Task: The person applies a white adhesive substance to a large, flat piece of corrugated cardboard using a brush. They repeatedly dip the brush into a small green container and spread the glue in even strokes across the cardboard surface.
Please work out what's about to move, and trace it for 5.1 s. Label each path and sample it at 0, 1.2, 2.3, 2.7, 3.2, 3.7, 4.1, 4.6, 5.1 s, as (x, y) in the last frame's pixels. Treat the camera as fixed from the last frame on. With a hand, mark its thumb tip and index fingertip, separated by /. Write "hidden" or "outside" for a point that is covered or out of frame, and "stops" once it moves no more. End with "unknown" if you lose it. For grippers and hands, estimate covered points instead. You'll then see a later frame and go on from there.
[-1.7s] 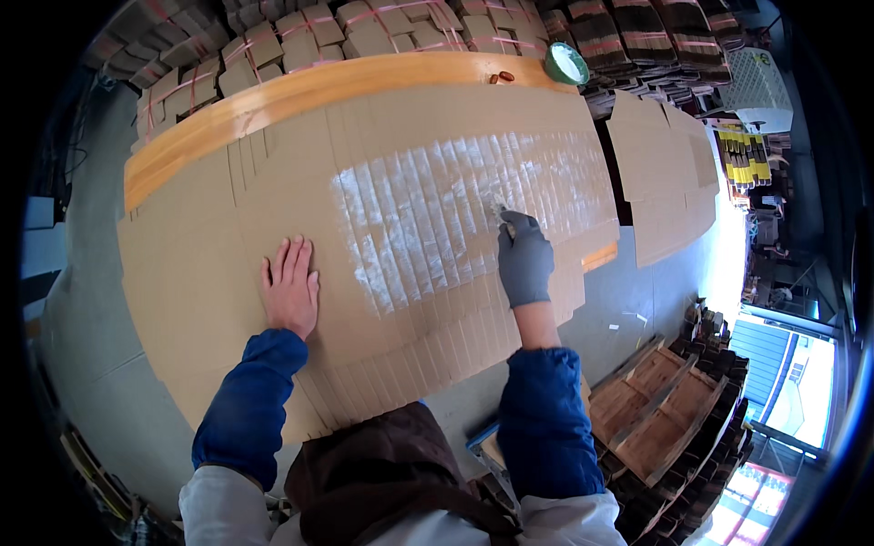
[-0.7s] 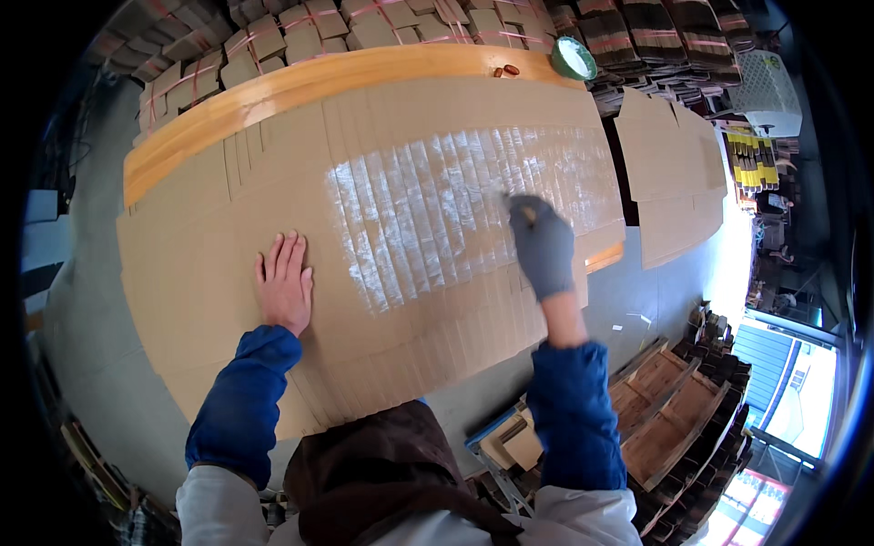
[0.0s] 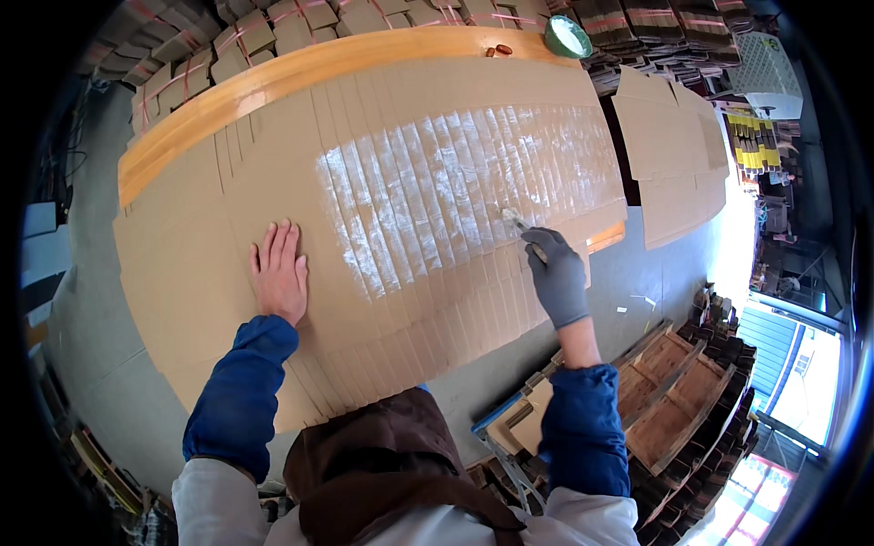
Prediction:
small wooden-handled glue brush: (523, 231) (521, 200) (393, 246) (376, 230) (372, 211) (368, 231) (372, 240) (373, 228) (368, 191)
right hand: (526, 254)/(522, 240) (541, 212)/(538, 200) (422, 248)/(419, 235) (385, 261)/(381, 248) (378, 234)/(373, 221) (372, 249)/(373, 235) (376, 254)/(379, 236) (380, 239)/(381, 226) (376, 199)/(376, 187)

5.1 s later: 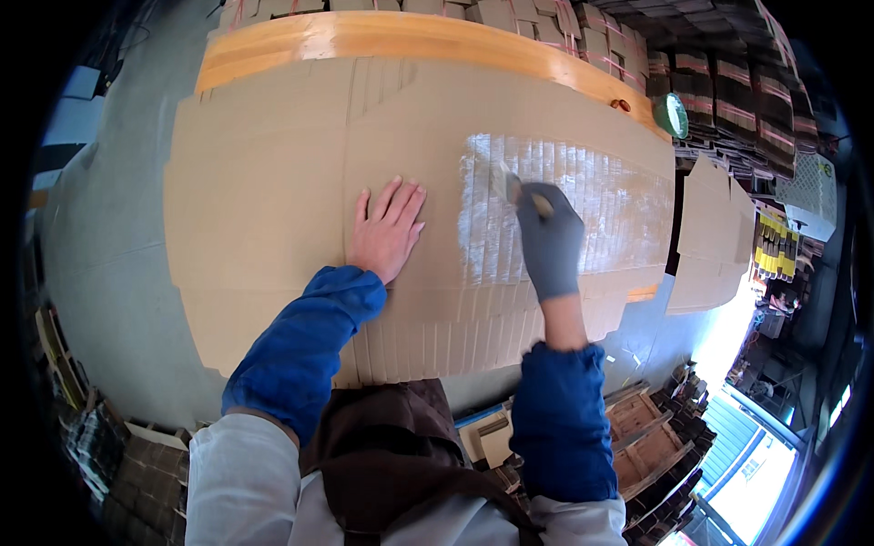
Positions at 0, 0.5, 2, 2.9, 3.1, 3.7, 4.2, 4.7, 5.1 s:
small wooden-handled glue brush: (518, 190) (494, 297) (524, 275) (548, 274) (625, 265) (635, 273) (619, 270) (650, 236) (644, 204)
left hand: (417, 224)/(421, 188) (416, 221)/(422, 187) (402, 216)/(409, 181) (387, 218)/(394, 183) unknown
right hand: (524, 200)/(525, 190) (490, 310)/(497, 297) (549, 295)/(547, 282) (555, 301)/(550, 289) (621, 285)/(622, 272) (634, 296)/(631, 283) (623, 292)/(618, 282) (646, 255)/(648, 244) (645, 219)/(644, 208)

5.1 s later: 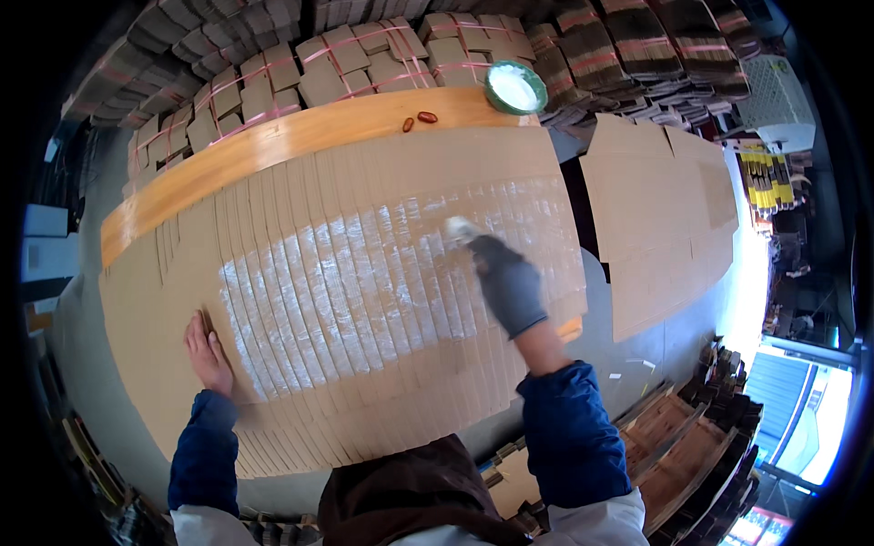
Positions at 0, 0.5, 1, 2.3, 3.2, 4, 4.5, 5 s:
small wooden-handled glue brush: (468, 239) (447, 217) (418, 208) (412, 224) (463, 284) (464, 208) (474, 199) (472, 202)
right hand: (478, 258)/(470, 243) (454, 225)/(456, 215) (427, 211)/(424, 204) (414, 227)/(417, 221) (463, 299)/(462, 290) (468, 220)/(465, 209) (474, 213)/(467, 202) (473, 214)/(468, 203)

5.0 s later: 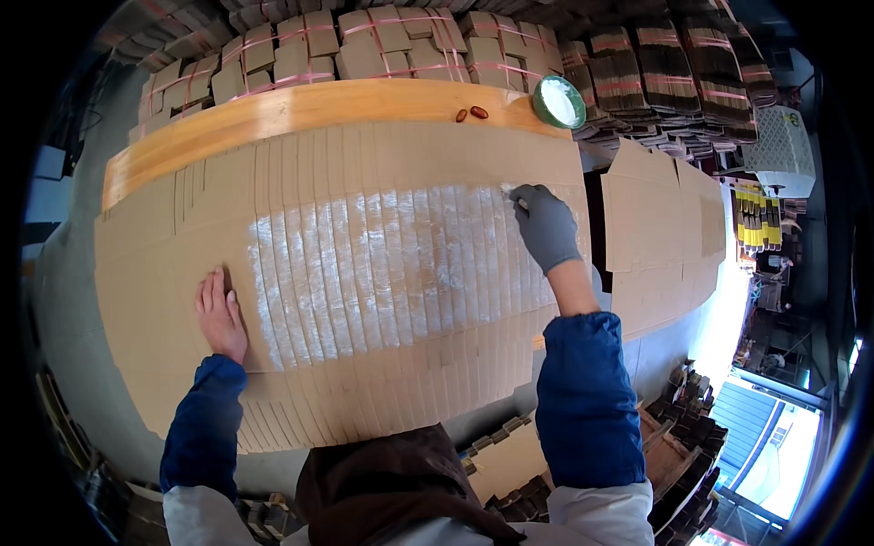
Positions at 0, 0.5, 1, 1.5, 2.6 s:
small wooden-handled glue brush: (516, 198) (473, 262) (445, 277) (435, 302) (541, 221)
right hand: (516, 209)/(512, 198) (480, 282)/(478, 270) (451, 301)/(448, 290) (438, 321)/(436, 309) (541, 237)/(539, 226)

